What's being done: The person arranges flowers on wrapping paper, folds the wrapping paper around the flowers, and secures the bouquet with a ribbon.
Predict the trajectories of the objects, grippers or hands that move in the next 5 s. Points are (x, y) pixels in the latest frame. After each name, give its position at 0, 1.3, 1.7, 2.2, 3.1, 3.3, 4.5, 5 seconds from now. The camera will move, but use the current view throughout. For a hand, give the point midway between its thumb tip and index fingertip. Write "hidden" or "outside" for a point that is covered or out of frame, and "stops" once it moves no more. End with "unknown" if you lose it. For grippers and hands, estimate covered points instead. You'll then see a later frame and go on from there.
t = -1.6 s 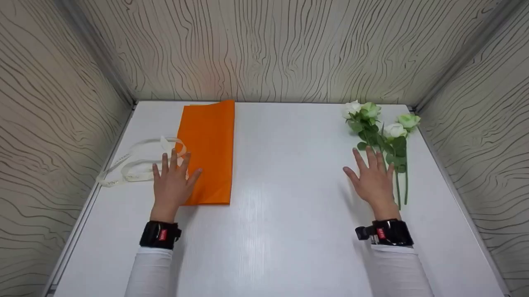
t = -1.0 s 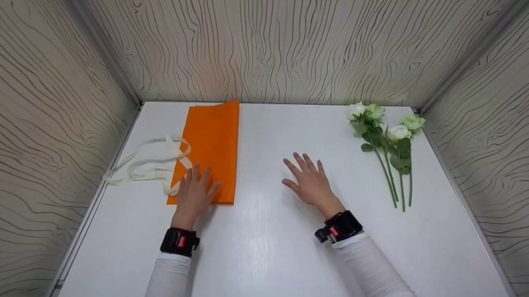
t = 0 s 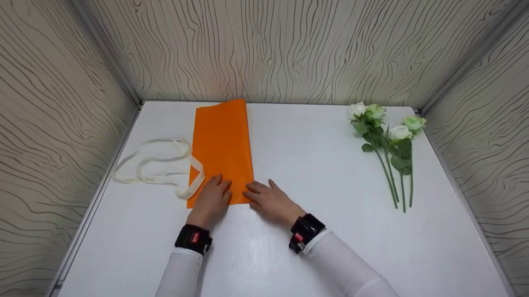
orange-yellow wrapping paper: (222, 152) (280, 163) (280, 163) (280, 163) (290, 154) (285, 154) (281, 168) (280, 170)
left hand: (238, 193) (250, 192) (259, 199) (273, 205) (263, 216) (264, 219) (248, 197) (247, 196)
right hand: (254, 205) (277, 213) (278, 213) (302, 194) (359, 166) (361, 166) (317, 205) (331, 195)

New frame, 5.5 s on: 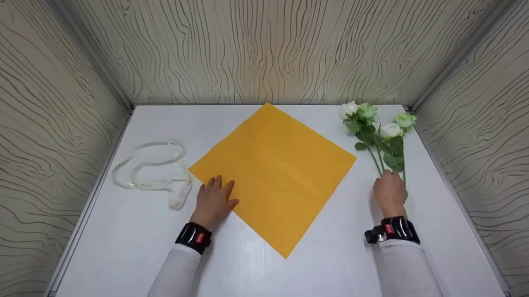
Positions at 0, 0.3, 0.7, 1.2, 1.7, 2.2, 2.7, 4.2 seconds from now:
small white rose: (365, 140) (365, 140) (365, 140) (363, 142) (356, 140) (355, 121) (318, 120) (271, 135)
right hand: (386, 186) (387, 192) (391, 193) (387, 196) (371, 185) (360, 168) (324, 169) (281, 171)

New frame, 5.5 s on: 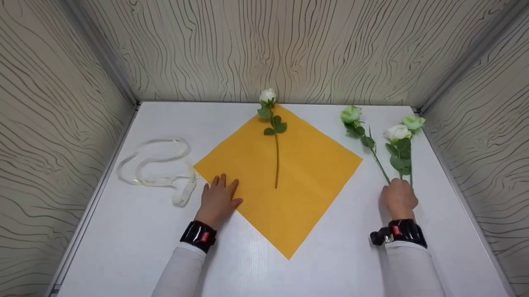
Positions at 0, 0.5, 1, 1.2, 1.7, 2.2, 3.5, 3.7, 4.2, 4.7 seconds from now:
leafy pale green rose: (373, 151) (370, 151) (366, 140) (355, 133) (309, 131) (290, 134) (284, 138) stops
right hand: (395, 196) (396, 201) (377, 191) (360, 182) (315, 176) (297, 177) (296, 175) (324, 174) (404, 195) (408, 207)

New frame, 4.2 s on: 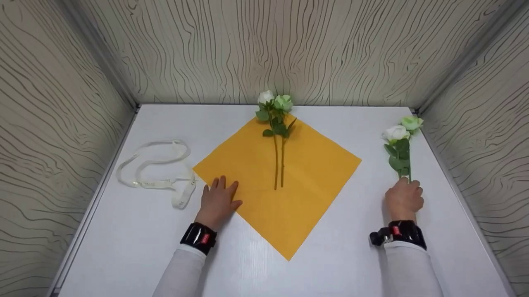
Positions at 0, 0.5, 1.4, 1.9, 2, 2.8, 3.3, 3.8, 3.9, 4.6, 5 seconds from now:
large white rose: (399, 166) (396, 166) (366, 147) (293, 138) (282, 140) (271, 145) (266, 147) stops
right hand: (403, 195) (407, 207) (364, 186) (301, 182) (293, 182) (283, 183) stops

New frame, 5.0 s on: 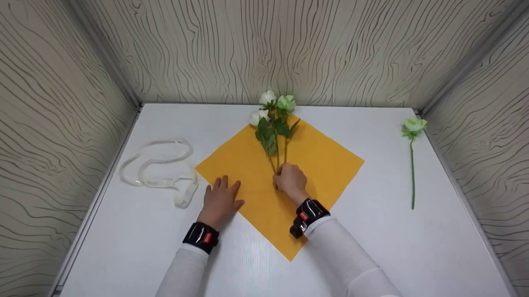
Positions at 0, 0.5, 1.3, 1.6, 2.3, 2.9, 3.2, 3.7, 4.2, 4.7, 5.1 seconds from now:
pale green rose with bare stem: (412, 159) (412, 159) (412, 159) (410, 159) (396, 147) (310, 127) (290, 131) (280, 138) (277, 140) stops
right hand: (284, 184) (317, 170) (420, 197) (415, 201) (392, 187) (319, 172) (299, 175) (293, 179) (288, 182) stops

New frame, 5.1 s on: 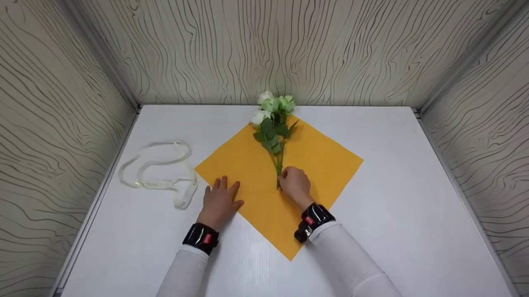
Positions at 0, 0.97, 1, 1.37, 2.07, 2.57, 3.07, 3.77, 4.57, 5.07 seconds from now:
large white rose: (270, 148) (283, 142) (285, 144) (285, 146) (288, 151) stops
right hand: (287, 185) (289, 181) (289, 182) (287, 183) (298, 179) (339, 185) (343, 194) (325, 226) (327, 210) (332, 196)

